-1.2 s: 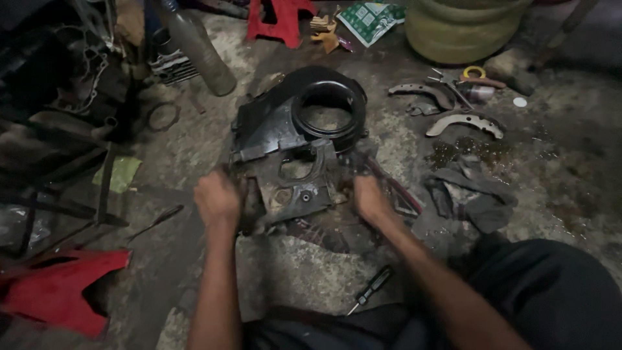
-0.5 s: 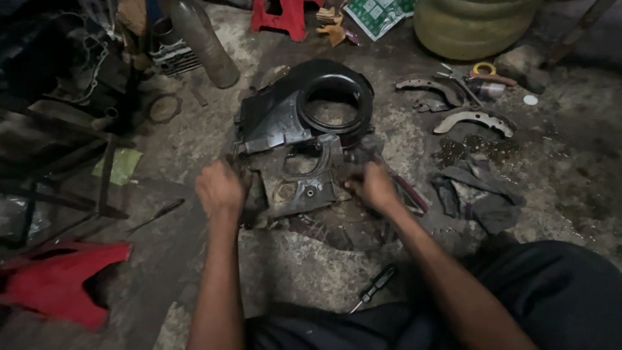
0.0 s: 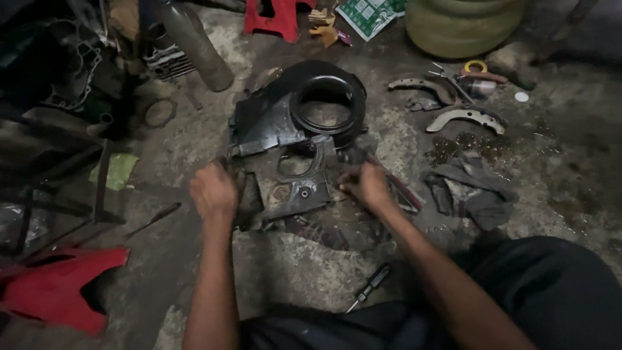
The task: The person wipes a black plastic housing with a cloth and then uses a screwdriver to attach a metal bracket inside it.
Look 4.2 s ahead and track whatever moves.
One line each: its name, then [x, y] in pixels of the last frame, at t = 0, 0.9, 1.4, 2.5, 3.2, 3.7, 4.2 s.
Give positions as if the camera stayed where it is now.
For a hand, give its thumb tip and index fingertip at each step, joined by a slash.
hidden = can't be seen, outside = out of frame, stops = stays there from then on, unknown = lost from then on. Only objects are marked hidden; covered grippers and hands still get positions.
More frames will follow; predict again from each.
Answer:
dark greasy wiping cloth: [359, 157] [359, 158] [361, 156] [346, 168] [356, 162] [352, 153] [354, 159]
left hand: [236, 174]/[224, 171] [222, 168]/[221, 172] [242, 172]/[228, 173] [223, 164]/[223, 168] stops
right hand: [343, 185]/[342, 177] [344, 183]/[346, 175] [342, 178]/[349, 169] [346, 161]/[341, 144] [354, 175]/[344, 159] [354, 171]/[343, 154] [352, 176]/[345, 161]

